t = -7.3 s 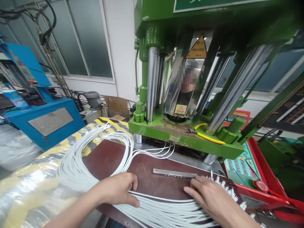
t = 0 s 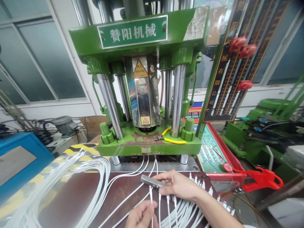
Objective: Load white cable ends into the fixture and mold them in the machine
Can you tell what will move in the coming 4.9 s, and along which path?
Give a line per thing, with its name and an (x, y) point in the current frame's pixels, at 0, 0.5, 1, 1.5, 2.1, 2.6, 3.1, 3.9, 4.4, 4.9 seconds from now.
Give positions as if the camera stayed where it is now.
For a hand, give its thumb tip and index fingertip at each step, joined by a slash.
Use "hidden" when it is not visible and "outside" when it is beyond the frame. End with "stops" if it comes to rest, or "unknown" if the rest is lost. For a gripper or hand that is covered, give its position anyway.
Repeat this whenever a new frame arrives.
metal fixture bar: (154, 182) (154, 184) (156, 184) (170, 177) (149, 185) (158, 181) stops
bunch of four white cables: (138, 177) (138, 177) (138, 177) (146, 175) (142, 171) (146, 178) (145, 181) (148, 161) stops
bunch of four white cables: (162, 208) (164, 207) (166, 208) (180, 196) (154, 196) (152, 199) stops
right hand: (160, 195)/(152, 184) (160, 196)/(151, 185) (163, 196)/(154, 184) (172, 172)/(172, 182) (162, 190)/(151, 181) (160, 178)/(153, 174) (180, 184)/(184, 188) (170, 163)/(168, 168) (168, 166)/(166, 169) (168, 166)/(166, 169)

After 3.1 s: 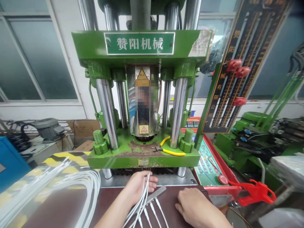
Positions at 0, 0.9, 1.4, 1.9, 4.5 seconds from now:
bunch of four white cables: (142, 199) (145, 174) (146, 174) (146, 173) (147, 211)
right hand: (179, 202)/(183, 207) (168, 177)/(166, 182) (166, 180)/(164, 183) (167, 180)/(164, 183) (159, 171)/(155, 176)

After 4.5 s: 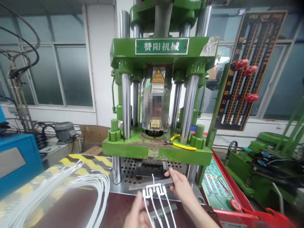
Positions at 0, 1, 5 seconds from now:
metal fixture bar: (151, 184) (153, 192) (150, 192)
bunch of four white cables: (158, 208) (156, 215) (83, 206)
left hand: (140, 191)/(149, 206) (142, 177)/(148, 186) (79, 183)/(82, 187)
right hand: (170, 168)/(166, 176) (167, 202)/(162, 189) (157, 195)/(158, 192)

